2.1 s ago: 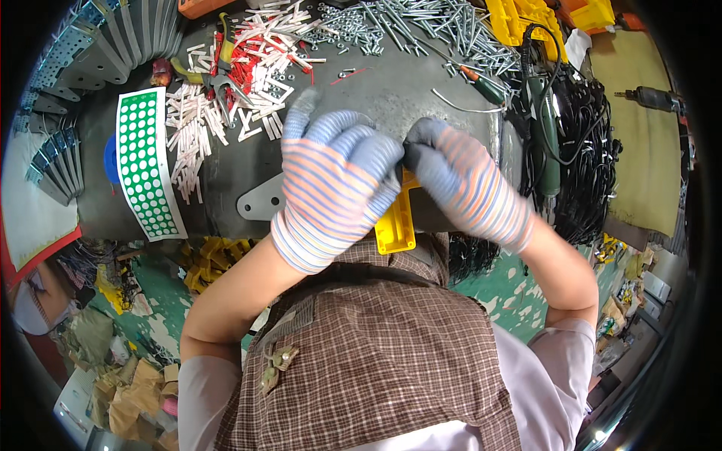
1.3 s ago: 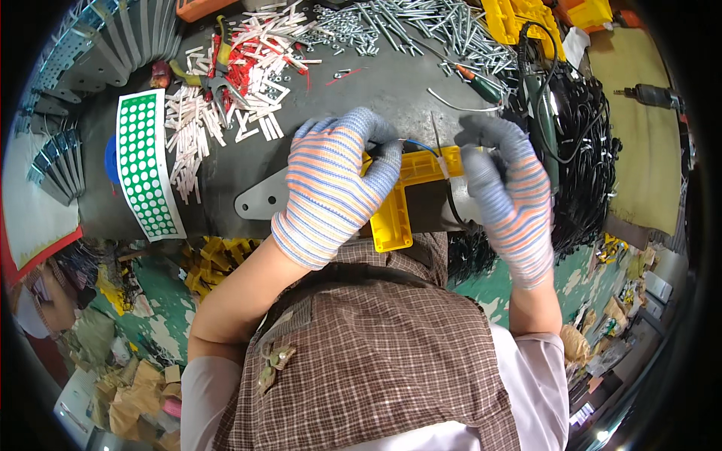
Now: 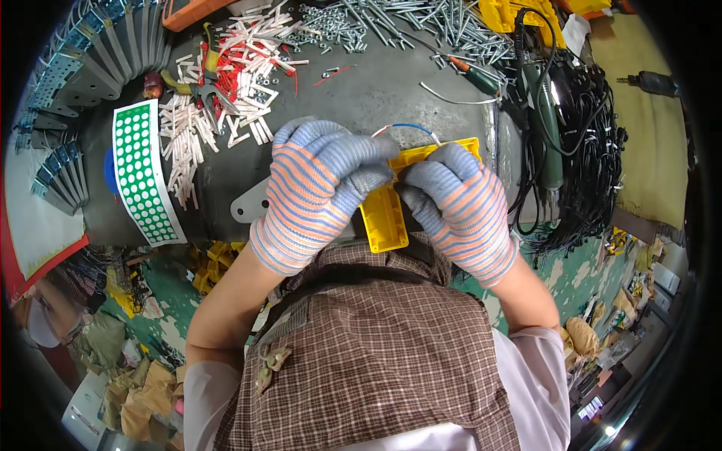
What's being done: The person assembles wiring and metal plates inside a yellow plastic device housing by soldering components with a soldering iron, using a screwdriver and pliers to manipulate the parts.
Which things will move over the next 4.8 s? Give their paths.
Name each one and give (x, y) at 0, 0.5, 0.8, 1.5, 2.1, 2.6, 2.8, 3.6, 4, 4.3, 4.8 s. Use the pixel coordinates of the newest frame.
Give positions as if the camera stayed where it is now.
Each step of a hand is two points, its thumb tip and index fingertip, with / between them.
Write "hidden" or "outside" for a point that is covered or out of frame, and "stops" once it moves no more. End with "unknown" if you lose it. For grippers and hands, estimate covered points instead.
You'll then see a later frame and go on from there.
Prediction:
left hand: (385, 186)/(385, 162) (347, 194)/(352, 162) (371, 186)/(380, 166) (377, 181)/(381, 156) (379, 185)/(382, 161) (382, 193)/(384, 178) (382, 192)/(381, 177) (383, 190)/(382, 175) (387, 182)/(381, 171) (380, 184)/(381, 168) (383, 185)/(384, 166)
right hand: (412, 197)/(412, 179) (410, 199)/(410, 181) (406, 203)/(408, 185) (403, 198)/(406, 183) (408, 199)/(404, 180) (411, 200)/(414, 182) (425, 191)/(423, 168) (415, 188)/(418, 167) (406, 188)/(405, 179) stops

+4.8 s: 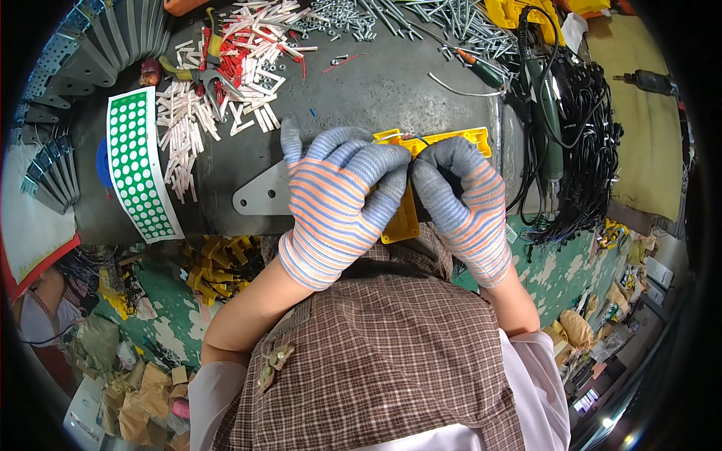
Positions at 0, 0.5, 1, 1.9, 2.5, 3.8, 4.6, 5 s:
yellow housing half with metal heating plate: (404, 205) (404, 205) (402, 227) (398, 218) (393, 170) stops
black and orange soldering iron: hidden hidden hidden hidden hidden outside outside (580, 142)
black power cord with blue and brown leads: hidden hidden hidden hidden (468, 207) (491, 168) stops
thin solder wire: hidden hidden hidden hidden hidden hidden (229, 157) (251, 163)
left hand: (393, 175)/(396, 155) (400, 178)/(397, 163) (398, 175)/(398, 161) (407, 174)/(397, 161) (404, 178)/(403, 168) (316, 14)/(293, 1) (358, 151)/(348, 131) (385, 166)/(376, 146)
right hand: (418, 177)/(418, 167) (422, 184)/(425, 164) (425, 184)/(425, 171) (424, 176)/(423, 147) (479, 218)/(487, 203) (509, 142)/(517, 119) outside (626, 164)/(617, 125)

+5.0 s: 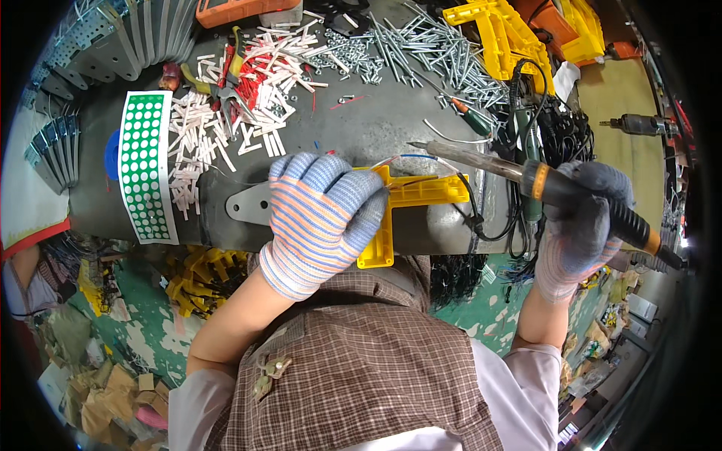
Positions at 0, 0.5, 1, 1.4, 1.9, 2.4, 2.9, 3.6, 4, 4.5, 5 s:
black and orange soldering iron: (553, 186) (527, 176) (529, 176) (551, 184) (540, 214) (536, 220) (538, 222) (552, 72) outside (360, 1) (360, 1)
thin solder wire: (257, 183) (245, 181) (247, 178) (243, 182) (239, 189) (239, 189) (238, 187) hidden hidden hidden hidden
left hand: (378, 200)/(371, 181) (378, 192)/(374, 176) (376, 187)/(377, 172) (379, 200)/(373, 184) (375, 218)/(376, 202) (380, 217)/(377, 203) (377, 215)/(376, 201) (358, 163)/(365, 129) (343, 208)/(344, 188) (328, 197)/(332, 181) (457, 173)/(442, 161)
right hand: (593, 203)/(590, 170) (563, 180)/(565, 154) (568, 183)/(562, 156) (598, 198)/(592, 168) (588, 235)/(584, 190) (582, 241)/(588, 190) (580, 243)/(595, 195) (571, 99)/(575, 77) outside (462, 102)/(462, 80) (467, 196)/(475, 186)

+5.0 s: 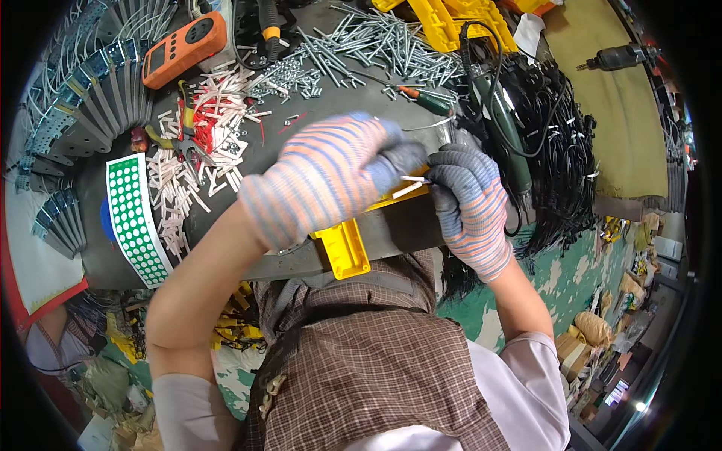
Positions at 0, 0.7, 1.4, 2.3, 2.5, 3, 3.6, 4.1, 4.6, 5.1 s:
green and orange screwdriver: (422, 98) (422, 98) (422, 98) (422, 98) (422, 98) (422, 98) (465, 186) (415, 198) (375, 199) (388, 155)
black power cord with blue and brown leads: (431, 183) (419, 197) (408, 192) (402, 178) (402, 173) (386, 180) (416, 200) stops
left hand: (407, 165)/(395, 155) (362, 199)/(361, 185) (358, 185)/(362, 167) (357, 185)/(354, 169) (356, 177)/(347, 161) (349, 175)/(340, 163) (350, 173)/(340, 162) (356, 179)/(345, 159) (504, 301)/(518, 210) (441, 286)/(438, 180)
right hand: (434, 185)/(437, 173) (421, 200)/(421, 185) (398, 195)/(397, 173) (378, 205)/(382, 191) (380, 208)/(380, 192) (395, 182)/(397, 165) (484, 185)/(461, 169) (452, 218)/(425, 197) (397, 248)/(400, 224) (424, 237)/(408, 212)

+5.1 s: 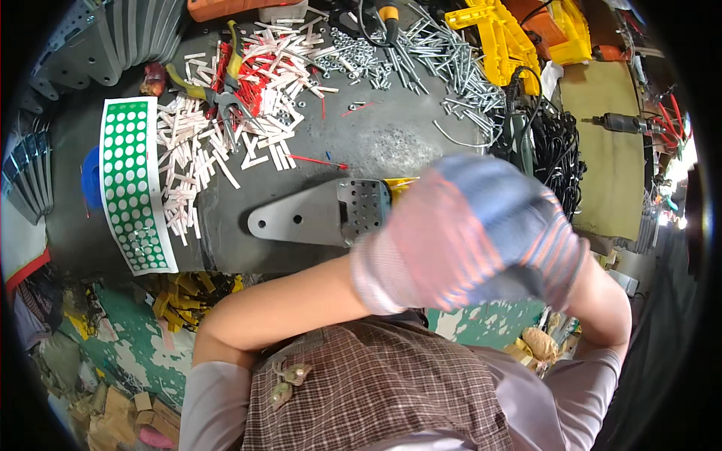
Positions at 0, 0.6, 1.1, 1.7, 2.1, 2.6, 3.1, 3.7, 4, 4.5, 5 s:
yellow housing half with metal heating plate: (399, 188) (400, 214) (370, 220) (376, 218) (390, 203) (390, 203) (381, 230) (377, 219) (377, 222) (360, 256) (380, 225)
yellow housing cover: (496, 36) (496, 36) (496, 36) (496, 36) (496, 36) (496, 36) (496, 36) (480, 24) (571, 6) (403, 201) (545, 186)
green and orange screwdriver: (453, 166) (454, 130) stops
black power cord with blue and brown leads: (462, 213) (462, 213) (462, 200) (450, 201) (456, 213) (499, 226) (490, 214) stops
left hand: (513, 291)/(533, 212) (381, 238)/(384, 172) (355, 249)/(349, 178) (370, 245)/(367, 168) (393, 248)/(407, 216) (368, 259)/(380, 246) (359, 237)/(374, 223) (354, 236)/(391, 197) (355, 233)/(393, 195) (344, 234)/(355, 197) (359, 223)/(388, 191)
right hand: (486, 249)/(478, 227) (481, 242)/(488, 220) (470, 216)/(476, 201) (466, 208)/(458, 195) (464, 210)/(457, 195) (394, 219)/(403, 203) (386, 206)/(392, 187) (503, 40)/(515, 28) (567, 34)/(591, 27) (421, 215)/(432, 167) (498, 172)/(478, 152)

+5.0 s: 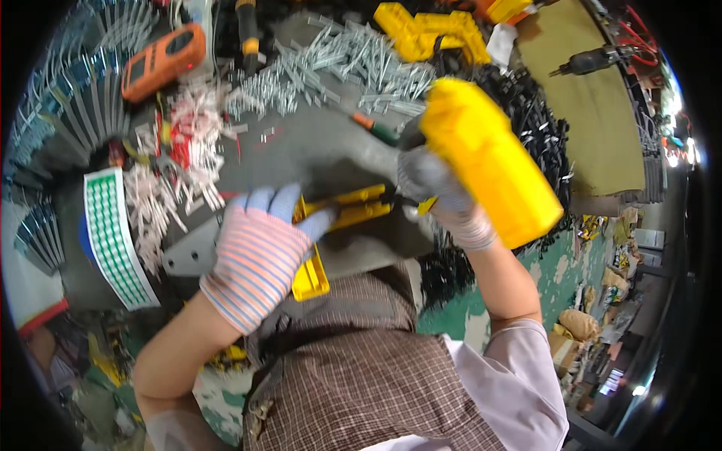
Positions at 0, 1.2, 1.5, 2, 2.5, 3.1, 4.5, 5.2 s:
yellow housing cover: (485, 158) (309, 224) (312, 212) (309, 213) (303, 201) (307, 220) (298, 224) (298, 224)
left hand: (301, 244)/(322, 209) (306, 282)/(307, 247) (310, 273)/(318, 226) (317, 287)/(328, 240) (310, 269)/(328, 225) (336, 282)/(334, 262) (271, 127)/(267, 114) (306, 305)/(305, 290)
right hand: (407, 159)/(394, 146) (339, 224)/(327, 181) (332, 205)/(326, 173) (331, 204)/(325, 168) (328, 192)/(320, 164) (251, 175)/(259, 158) (329, 109)/(326, 100) (347, 293)/(344, 284)

